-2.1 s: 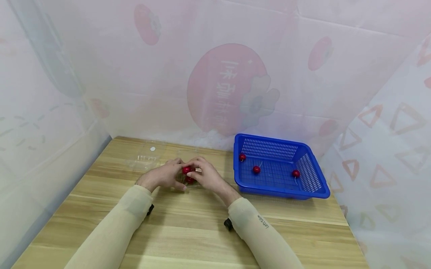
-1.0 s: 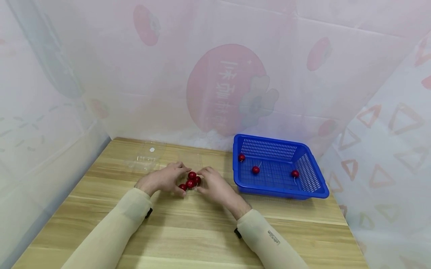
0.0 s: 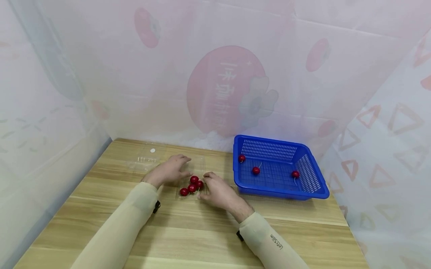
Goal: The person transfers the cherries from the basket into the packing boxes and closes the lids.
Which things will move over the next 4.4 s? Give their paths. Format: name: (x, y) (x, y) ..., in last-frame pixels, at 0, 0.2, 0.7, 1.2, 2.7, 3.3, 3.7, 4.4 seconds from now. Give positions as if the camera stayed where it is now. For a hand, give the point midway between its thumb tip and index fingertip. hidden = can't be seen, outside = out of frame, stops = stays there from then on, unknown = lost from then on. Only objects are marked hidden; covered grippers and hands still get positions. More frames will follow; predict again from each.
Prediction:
left hand: (186, 165) (186, 161) (187, 156) (187, 153) (185, 158) (187, 174) (189, 183) (185, 191)

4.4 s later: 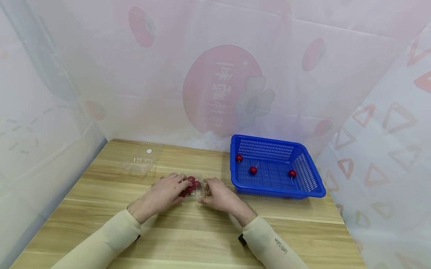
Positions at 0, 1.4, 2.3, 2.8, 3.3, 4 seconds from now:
clear plastic clamshell box: (191, 187) (192, 186) (193, 184) (193, 183) (195, 182) (192, 176)
left hand: (182, 191) (178, 186) (177, 180) (179, 178) (189, 188) (189, 184)
right hand: (195, 192) (200, 184) (200, 183) (201, 182) (203, 182) (199, 176)

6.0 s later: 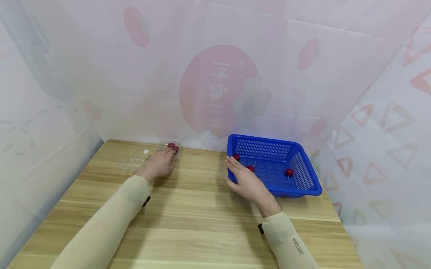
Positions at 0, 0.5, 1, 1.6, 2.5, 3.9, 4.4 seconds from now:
clear plastic box with white sticker: (137, 160) (137, 160) (137, 160) (139, 161) (138, 158) (194, 170) (194, 176)
left hand: (169, 156) (166, 158) (145, 167) (130, 171) (134, 170) (185, 184) (194, 186)

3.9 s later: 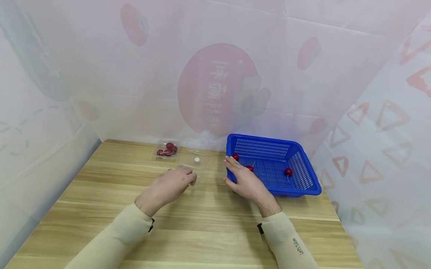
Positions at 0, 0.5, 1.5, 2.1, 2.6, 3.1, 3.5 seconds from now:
clear plastic box with white sticker: (193, 170) (193, 177) (193, 180) (195, 180) (201, 180) stops
left hand: (183, 184) (193, 186) (182, 179) (184, 184) (190, 184) unknown

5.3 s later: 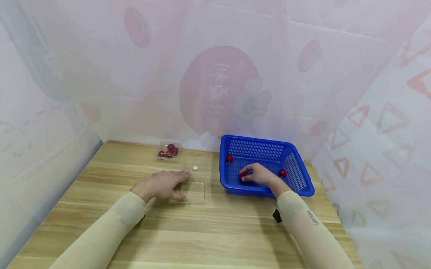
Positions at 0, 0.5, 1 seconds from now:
red cherry: (242, 176) (239, 172) (233, 165)
right hand: (235, 176) (232, 171) (228, 164)

